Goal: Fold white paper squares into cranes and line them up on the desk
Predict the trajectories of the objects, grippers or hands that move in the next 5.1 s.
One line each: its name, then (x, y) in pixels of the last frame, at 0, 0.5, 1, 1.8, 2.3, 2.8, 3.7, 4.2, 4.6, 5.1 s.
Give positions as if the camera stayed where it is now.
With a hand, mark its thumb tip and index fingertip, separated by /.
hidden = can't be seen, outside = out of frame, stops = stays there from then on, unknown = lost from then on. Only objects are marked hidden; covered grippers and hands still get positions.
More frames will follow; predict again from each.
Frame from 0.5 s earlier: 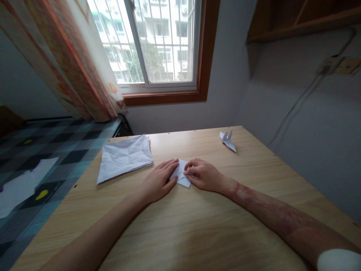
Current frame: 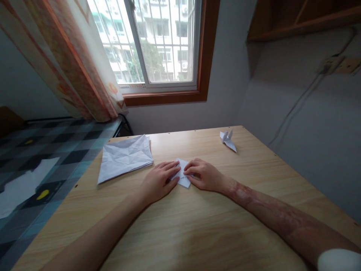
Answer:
left hand: (178, 178)/(184, 170) (179, 179)/(185, 177) (179, 179)/(185, 177) (182, 183)/(180, 176) (178, 176)/(180, 178) (179, 177)/(180, 180) (181, 179)/(180, 180) (179, 180)/(177, 179) (176, 178)/(180, 176) (178, 178)/(182, 169)
right hand: (187, 178)/(184, 177) (188, 177)/(184, 177) (188, 177)/(184, 177) (189, 184)/(181, 178) (187, 180)/(185, 174) (187, 175)/(187, 176) (187, 176)/(186, 173) (186, 180)/(183, 172) (186, 182)/(184, 177) (187, 173)/(186, 162)

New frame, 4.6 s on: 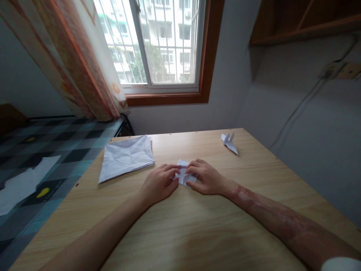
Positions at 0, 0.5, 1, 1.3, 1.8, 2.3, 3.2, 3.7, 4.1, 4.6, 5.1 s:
left hand: (177, 179)/(181, 177) (179, 179)/(183, 170) (179, 180)/(183, 170) (179, 179)/(183, 170) (177, 176)/(181, 172) (183, 181)/(182, 172) (184, 185)/(178, 179) (179, 179)/(179, 181) (178, 176)/(180, 179) (176, 171)/(176, 174) (179, 176)/(180, 175)
right hand: (188, 183)/(185, 178) (189, 175)/(188, 163) (192, 171)/(191, 166) (193, 166)/(192, 161) (190, 180)/(184, 179) (186, 184)/(184, 180) (187, 183)/(182, 174) (186, 183)/(184, 182) (188, 179)/(188, 178) (196, 165)/(192, 160) (193, 176)/(188, 175)

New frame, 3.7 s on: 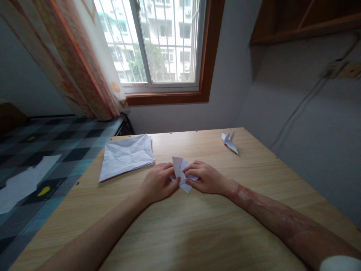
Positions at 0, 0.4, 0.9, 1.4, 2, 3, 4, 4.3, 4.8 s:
partly folded white paper: (182, 174) (181, 173) (184, 176) (181, 179) (179, 184) (173, 183) (176, 183) (179, 182) (182, 176)
left hand: (179, 178)/(179, 180) (178, 175)/(180, 178) (176, 170)/(176, 173) (179, 175)/(180, 174) (182, 175)/(177, 176) (172, 161)/(167, 176) (174, 170)/(176, 171) (176, 173)/(180, 174) (184, 200)/(189, 169)
right hand: (186, 182)/(184, 181) (188, 178)/(188, 177) (196, 164)/(192, 159) (194, 175)/(188, 174) (189, 177)/(191, 176) (186, 190)/(178, 184) (188, 193)/(183, 183) (186, 193)/(184, 177) (192, 173)/(188, 165)

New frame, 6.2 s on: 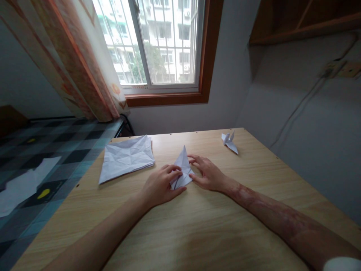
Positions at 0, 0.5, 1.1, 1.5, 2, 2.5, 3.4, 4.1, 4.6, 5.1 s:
partly folded white paper: (182, 170) (181, 165) (180, 172) (179, 172) (185, 175) (187, 173) (188, 174) (189, 170) (189, 171) (184, 181)
left hand: (185, 188)/(184, 177) (181, 178)/(182, 174) (176, 169)/(174, 166) (173, 174)/(173, 157) (182, 188)/(185, 170) (182, 183)/(185, 172) (182, 181)/(184, 181) (181, 182)/(191, 173) (182, 179)/(188, 171) (178, 173)/(176, 173)
right hand: (191, 175)/(186, 159) (196, 177)/(184, 165) (192, 170)/(190, 155) (191, 175)/(187, 168) (192, 169)/(192, 166) (185, 186)/(187, 168) (192, 171)/(191, 173) (196, 166)/(192, 169) (192, 165)/(192, 171) (188, 173)/(192, 180)

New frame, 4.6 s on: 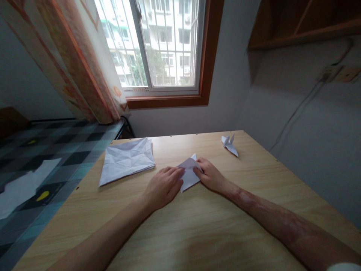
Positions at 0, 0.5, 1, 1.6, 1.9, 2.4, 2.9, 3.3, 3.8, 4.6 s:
partly folded white paper: (189, 173) (185, 184) (184, 182) (189, 181) (191, 182) (183, 186) (179, 183) (182, 186) (183, 186) (184, 179)
left hand: (182, 182)/(188, 173) (178, 175)/(176, 175) (176, 175)/(176, 177) (180, 173)/(175, 186) (183, 181)/(182, 184) (177, 173)/(174, 180) (179, 181)/(172, 177) (180, 178)/(177, 179) (181, 183)/(181, 183) (181, 182)/(182, 181)
right hand: (192, 167)/(192, 174) (188, 176)/(192, 182) (190, 175)/(188, 174) (191, 171)/(189, 174) (192, 172)/(190, 174) (192, 178)/(187, 181) (188, 183)/(186, 180) (187, 181)/(181, 172) (189, 179)/(185, 173) (195, 183)/(190, 181)

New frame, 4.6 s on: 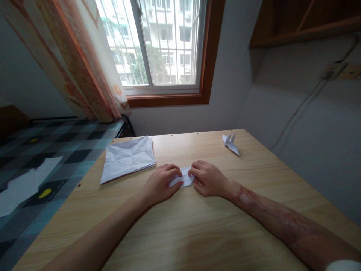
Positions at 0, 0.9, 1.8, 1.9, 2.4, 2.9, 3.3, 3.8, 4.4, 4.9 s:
left hand: (182, 181)/(183, 179) (179, 178)/(183, 180) (182, 191)/(184, 188) (182, 191)/(184, 188) (182, 187)/(187, 187) (180, 180)/(180, 181) (180, 179)/(185, 170) (181, 179)/(183, 179) (182, 182)/(187, 181) (183, 185)/(190, 181)
right hand: (196, 181)/(191, 179) (189, 176)/(188, 179) (192, 180)/(197, 186) (192, 177)/(196, 183) (190, 173)/(190, 170) (190, 174)/(189, 173) (192, 171)/(185, 168) (190, 175)/(187, 176) (190, 180)/(187, 180) (189, 181)/(189, 184)

